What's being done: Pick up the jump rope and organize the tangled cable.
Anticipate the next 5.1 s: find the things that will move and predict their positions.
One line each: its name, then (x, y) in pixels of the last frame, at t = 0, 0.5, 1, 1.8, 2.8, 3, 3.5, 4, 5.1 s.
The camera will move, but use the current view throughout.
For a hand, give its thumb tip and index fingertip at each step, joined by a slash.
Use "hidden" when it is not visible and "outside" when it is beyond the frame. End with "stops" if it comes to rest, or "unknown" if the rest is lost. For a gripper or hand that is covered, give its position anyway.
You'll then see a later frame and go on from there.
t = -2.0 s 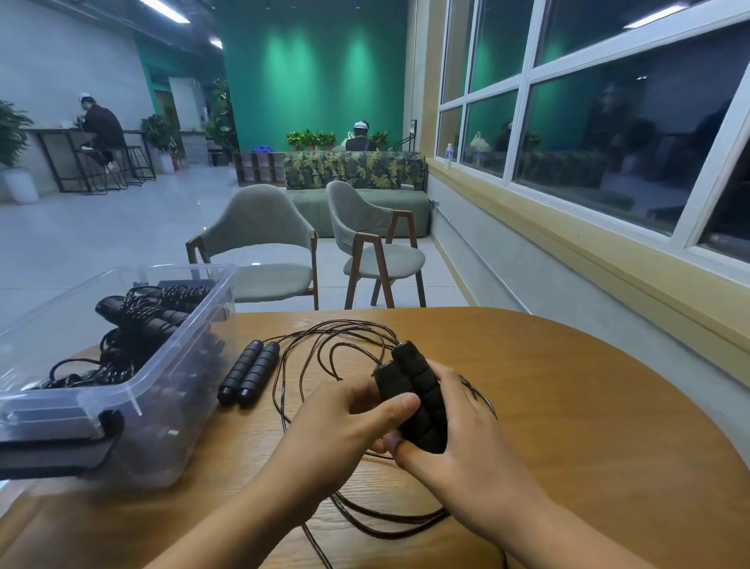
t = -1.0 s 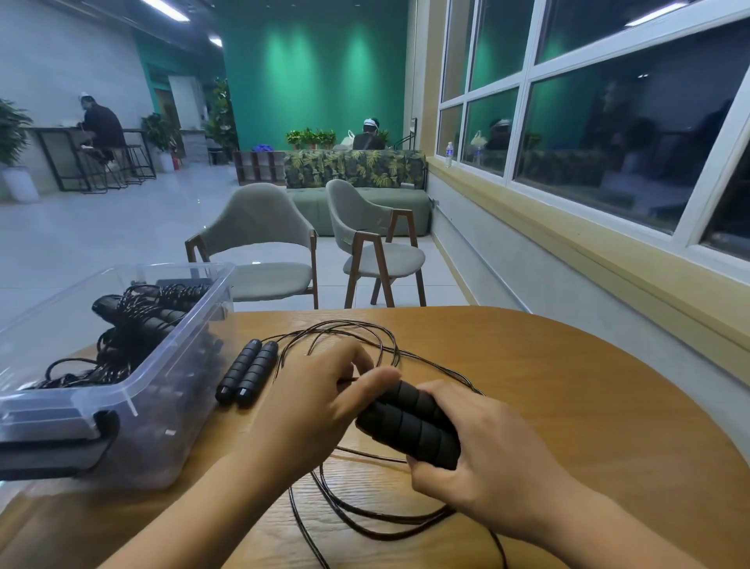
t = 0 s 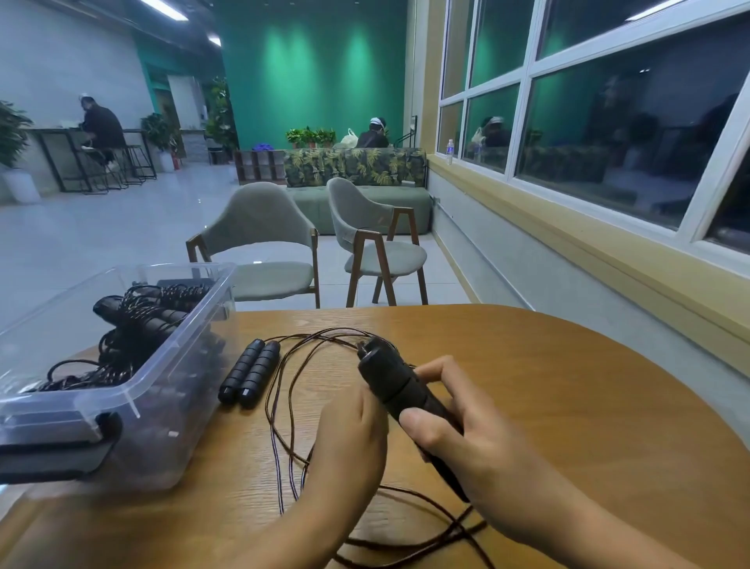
black jump rope with foam handles: (410, 405) (433, 391) (428, 449) (429, 447) (452, 381) (441, 423) (440, 508) (468, 403) (452, 404)
left hand: (388, 388)/(400, 408) (422, 425)/(412, 443) (428, 476)/(389, 460) (423, 436)/(390, 441) (422, 412)/(407, 424) (415, 415)/(400, 416) (425, 437)/(406, 439) (413, 417)/(410, 451) (421, 427)/(411, 437)
right hand: (406, 418)/(402, 389) (421, 419)/(432, 382) (403, 484)/(422, 449) (451, 468)/(406, 442) (437, 396)/(441, 358) (423, 447)/(418, 407) (441, 510)/(405, 476) (488, 392)/(418, 410) (436, 425)/(442, 378)

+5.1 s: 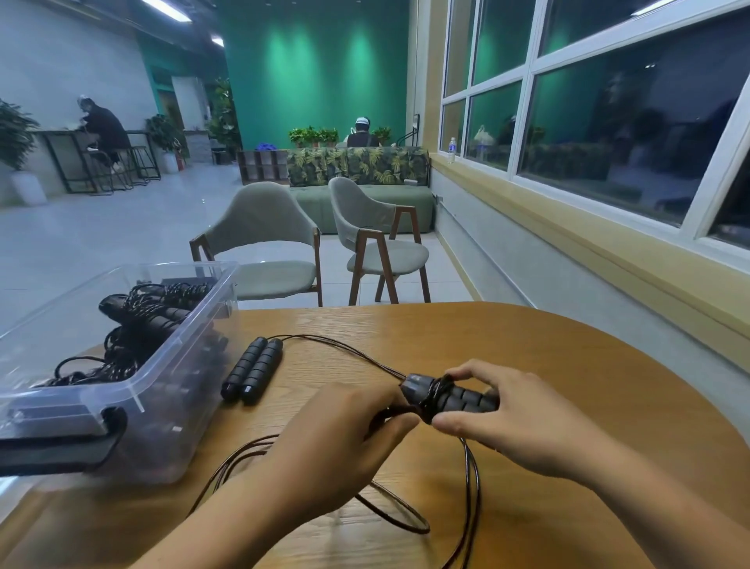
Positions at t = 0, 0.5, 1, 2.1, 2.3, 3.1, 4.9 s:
black jump rope with foam handles: (449, 399) (437, 509) (451, 464) (452, 426) (473, 365) (449, 402) (462, 385)
left hand: (418, 421)/(408, 431) (423, 470)/(403, 447) (427, 455)/(388, 426) (390, 400)/(394, 431) (428, 393)/(434, 423) (431, 435)/(420, 432) (427, 409)/(419, 428)
right hand: (433, 419)/(440, 374) (429, 527)/(404, 474) (447, 507)/(423, 429) (477, 430)/(400, 412) (491, 359)/(432, 357) (431, 434)/(445, 388) (491, 402)/(422, 381)

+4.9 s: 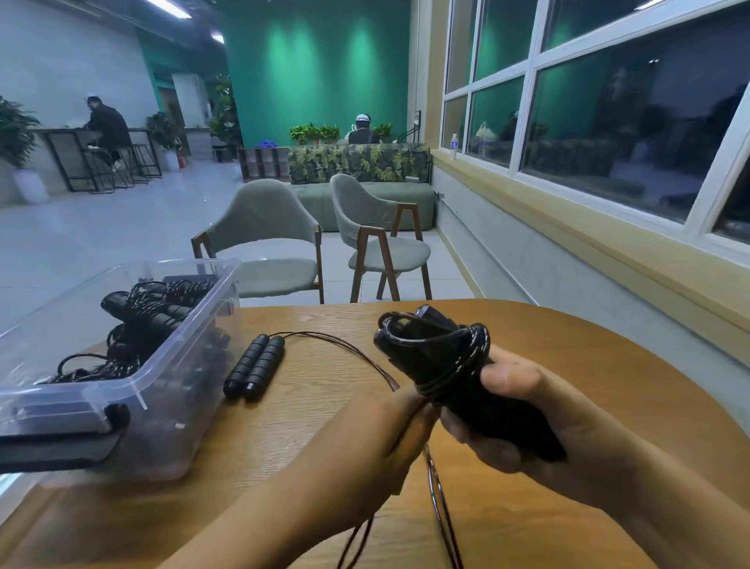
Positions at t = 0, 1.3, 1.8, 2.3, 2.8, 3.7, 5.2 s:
black jump rope with foam handles: (466, 381) (452, 412) (454, 516) (446, 496) (472, 370) (461, 357) (453, 464)
left hand: (431, 406)/(422, 425) (433, 433)/(432, 440) (452, 485)/(410, 456) (447, 383)/(429, 433) (430, 392)/(447, 397) (439, 419)/(438, 430) (435, 451)/(399, 423)
right hand: (496, 399)/(426, 377) (436, 446)/(460, 398) (465, 533)/(448, 477) unknown

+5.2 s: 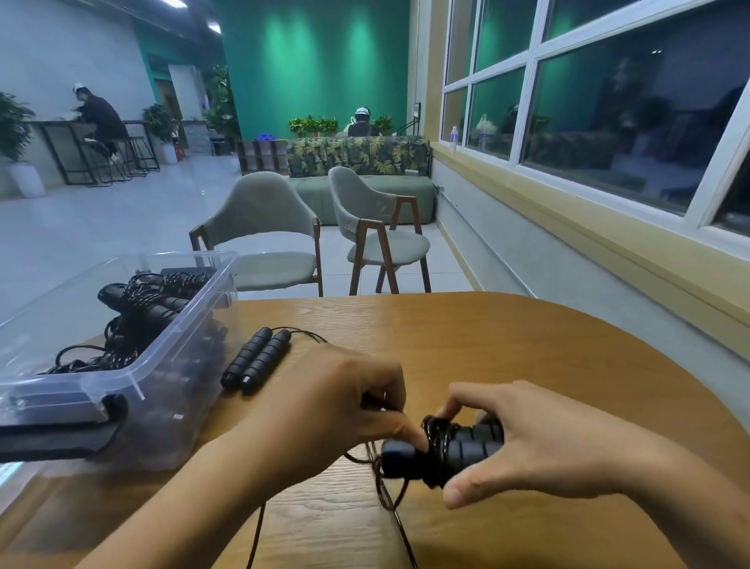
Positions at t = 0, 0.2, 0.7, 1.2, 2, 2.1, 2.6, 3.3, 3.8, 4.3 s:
black jump rope with foam handles: (448, 453) (438, 428) (464, 358) (506, 327) (449, 390) (443, 402) (419, 477) (441, 365) (445, 387) (425, 385)
left hand: (429, 439)/(394, 412) (438, 425)/(401, 406) (394, 387)/(389, 392) (348, 347)/(345, 347) (401, 399)/(409, 355) (399, 396)/(411, 375) (416, 394)/(419, 390) (432, 407)/(443, 406) (422, 412)/(411, 418) (404, 374)/(403, 390)
right hand: (442, 498)/(436, 424) (402, 479)/(440, 410) (443, 388)/(485, 349) (482, 349)/(526, 322) (426, 417)/(465, 378) (422, 430)/(456, 387) (420, 506)/(419, 440) (436, 379)/(443, 338) (423, 416)/(441, 365) (397, 418)/(427, 357)

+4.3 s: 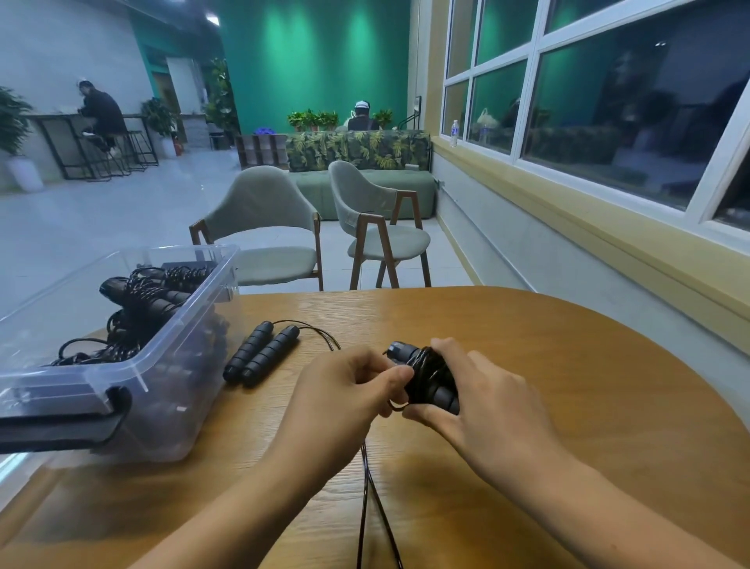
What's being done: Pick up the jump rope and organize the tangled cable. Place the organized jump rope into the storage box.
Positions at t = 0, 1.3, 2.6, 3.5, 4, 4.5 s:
black jump rope with foam handles: (427, 378) (375, 367) (141, 319) (166, 330) (169, 314) (122, 310)
left hand: (406, 367)/(404, 382) (366, 390)/(373, 316) (82, 340)/(110, 291) (122, 341)/(147, 296) (113, 301)/(133, 281) (216, 291)/(221, 278)
right hand: (399, 410)/(428, 350) (367, 409)/(371, 328) (120, 317)/(113, 290) (143, 313)/(141, 308) (149, 295)/(145, 288) (250, 291)/(246, 282)

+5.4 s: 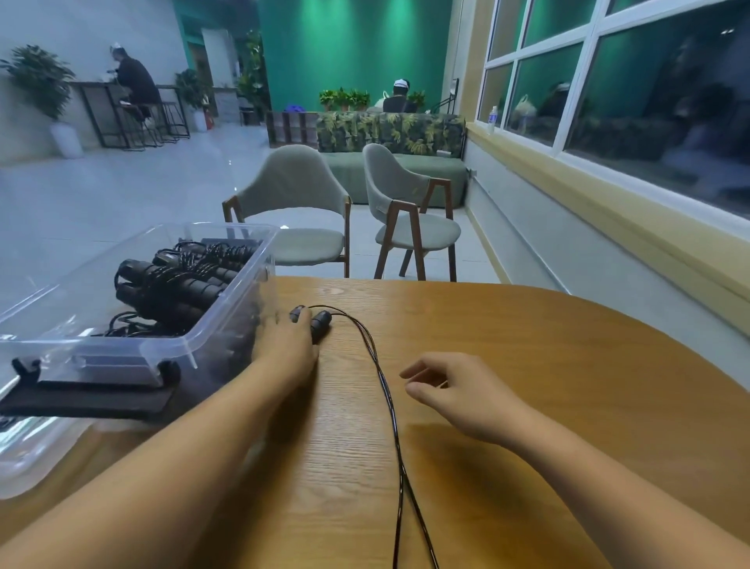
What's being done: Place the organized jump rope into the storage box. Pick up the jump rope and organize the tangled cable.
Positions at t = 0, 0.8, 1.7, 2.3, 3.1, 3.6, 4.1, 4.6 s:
black jump rope with foam handles: (307, 330) (382, 363) (458, 431) (439, 459) (433, 423) (438, 402) (454, 407) (462, 467)
left hand: (314, 346)/(304, 318) (393, 387)/(374, 359) (406, 357)/(413, 333) (377, 338)/(402, 363) (369, 337)/(400, 401) (403, 375)/(423, 414) (438, 423)/(424, 461) (448, 489)/(427, 471)
right hand: (409, 382)/(402, 376) (417, 369)/(398, 383) (435, 374)/(393, 404) (432, 393)/(367, 440) (451, 380)/(380, 424) (442, 405)/(432, 385) (444, 427)/(447, 395) (454, 492)/(452, 459)

